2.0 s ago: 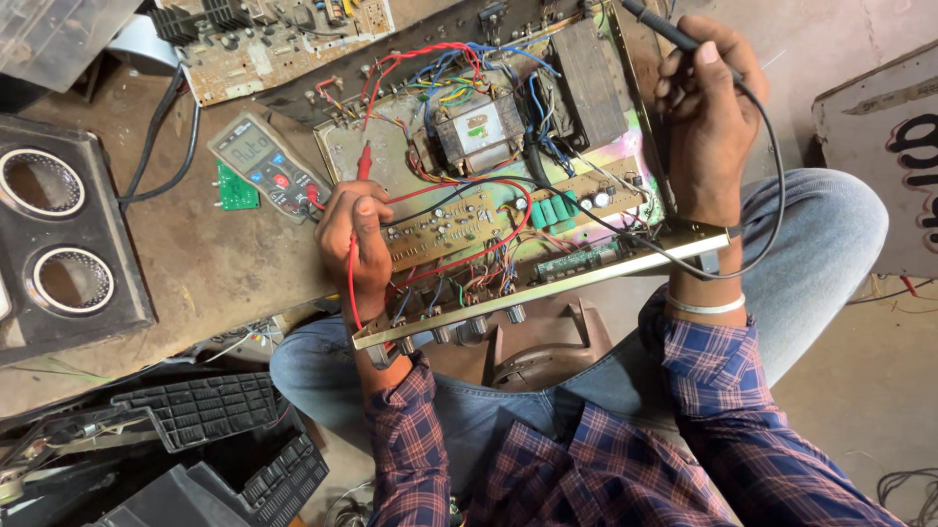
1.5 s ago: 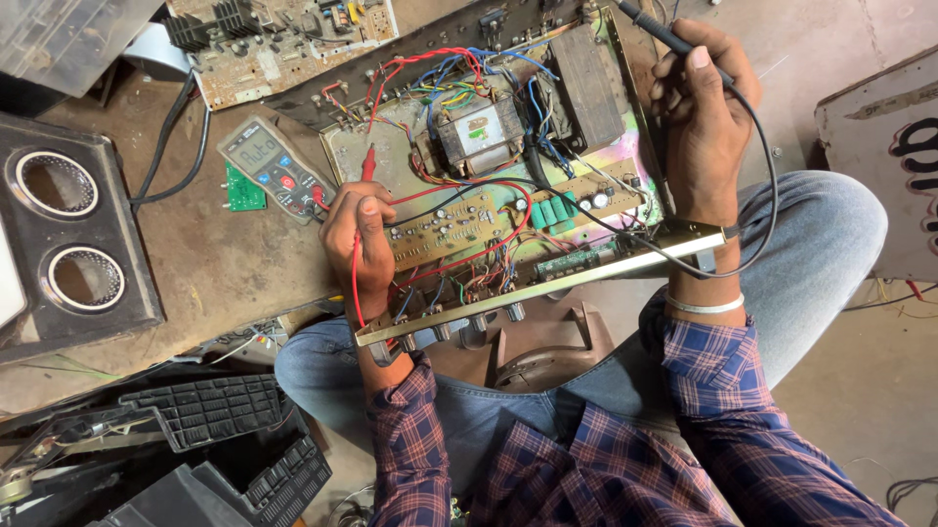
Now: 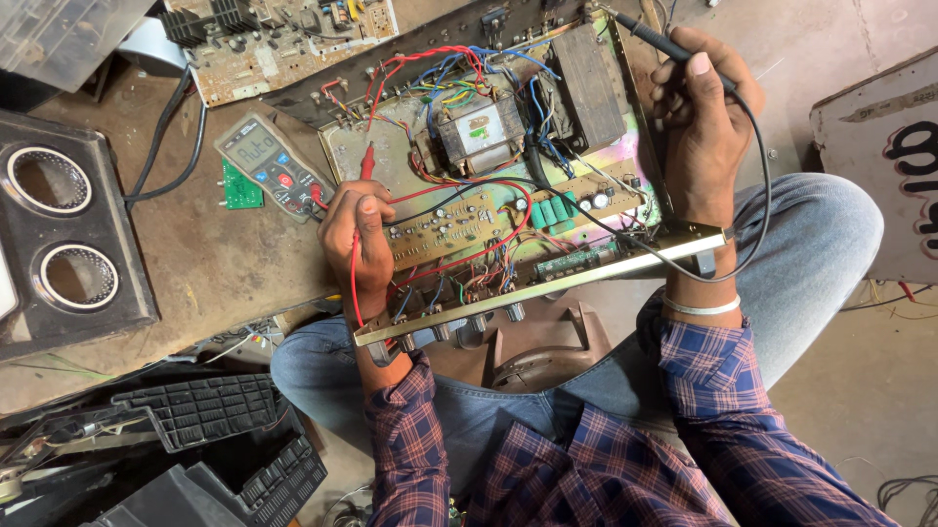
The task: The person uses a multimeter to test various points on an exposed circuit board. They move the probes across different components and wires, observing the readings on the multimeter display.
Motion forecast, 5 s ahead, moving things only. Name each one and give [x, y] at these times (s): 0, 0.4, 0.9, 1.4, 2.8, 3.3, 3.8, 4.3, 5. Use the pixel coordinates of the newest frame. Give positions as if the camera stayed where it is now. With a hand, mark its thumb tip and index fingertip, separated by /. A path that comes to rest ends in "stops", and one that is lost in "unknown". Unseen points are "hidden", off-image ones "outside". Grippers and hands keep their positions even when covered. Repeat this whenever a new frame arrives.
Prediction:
black multimeter probe: [671, 50] [672, 49] [669, 51] [674, 52] [666, 50] [672, 51] [704, 62] [731, 61] [704, 89]
right hand: [700, 58]/[680, 36] [703, 57]/[682, 38] [699, 58]/[676, 40] [711, 58]/[689, 42] [698, 57]/[677, 41] [702, 58]/[688, 42] [719, 49]/[730, 44] [736, 40]/[711, 11] [688, 79]/[659, 126]

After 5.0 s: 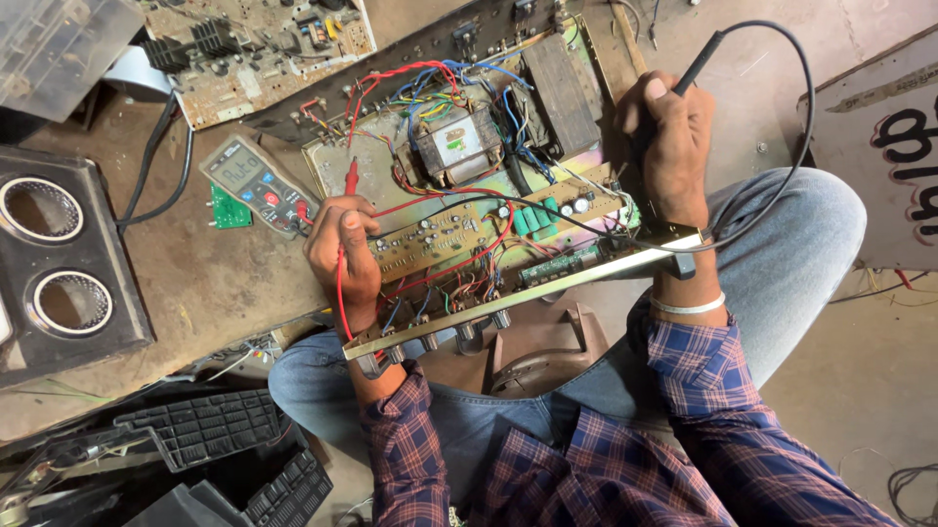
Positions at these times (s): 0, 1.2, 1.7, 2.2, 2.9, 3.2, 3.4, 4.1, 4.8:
black multimeter probe: [677, 91] [664, 87] [666, 85] [677, 86] [693, 88] [663, 102] [654, 111] [656, 101] [656, 110]
right hand: [660, 82]/[636, 129] [653, 78]/[623, 128] [646, 78]/[621, 130] [681, 65]/[638, 65] [738, 47]/[683, 60] [694, 66]/[654, 101] [679, 67]/[643, 111] [682, 69]/[648, 105] [688, 63]/[652, 107]

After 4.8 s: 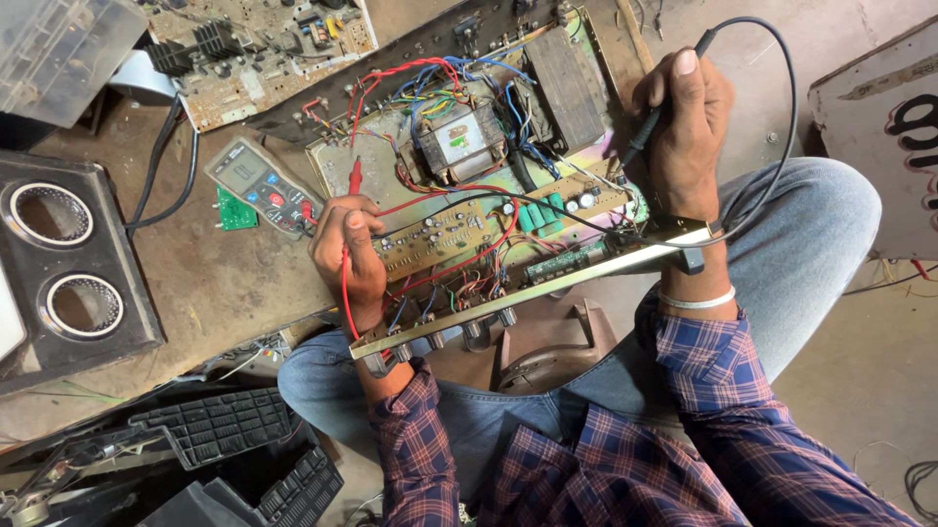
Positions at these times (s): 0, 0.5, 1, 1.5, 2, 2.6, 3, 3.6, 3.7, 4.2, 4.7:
black multimeter probe: [663, 102] [661, 104] [662, 102] [640, 118] [641, 114] [640, 117] [647, 138] [645, 127] stops
red multimeter probe: [355, 186] [355, 184] [354, 185] [355, 186] [354, 187] [353, 187] [354, 206] [354, 202] [352, 195] [352, 186] [352, 186]
right hand: [695, 53]/[658, 99] [694, 53]/[659, 100] [690, 51]/[657, 101] [666, 65]/[636, 113] [668, 65]/[637, 107] [664, 59]/[633, 103] [671, 35]/[630, 92] [665, 30]/[628, 88] [667, 45]/[631, 96] [677, 83]/[646, 115] [680, 86]/[649, 118]

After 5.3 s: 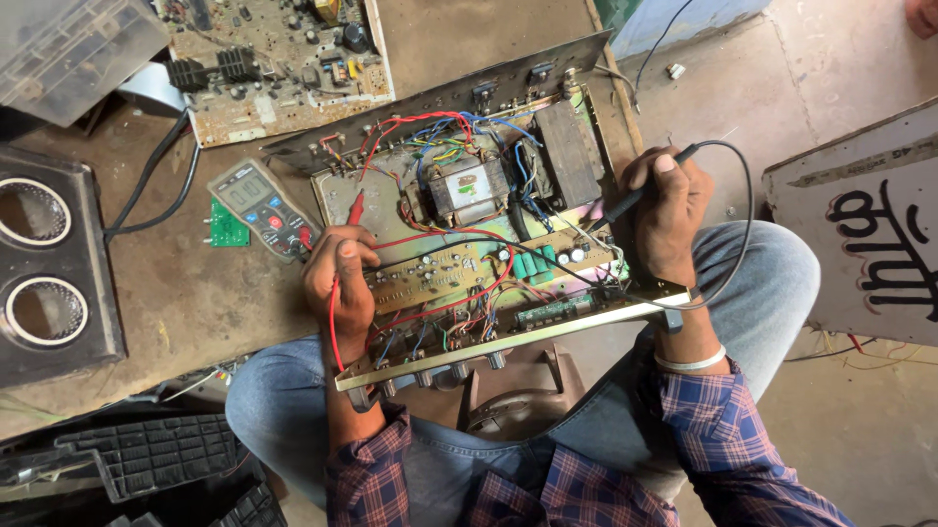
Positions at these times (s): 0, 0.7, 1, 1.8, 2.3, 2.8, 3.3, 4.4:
black multimeter probe: [639, 195] [635, 198] [655, 191] [662, 209] [656, 207] [690, 202] [679, 235] [664, 239]
right hand: [666, 156]/[639, 181] [668, 179]/[641, 189] [693, 171]/[667, 180] [678, 187]/[661, 206] [674, 185]/[658, 201] [726, 192]/[696, 201] [685, 216]/[678, 224] [673, 219]/[657, 239]

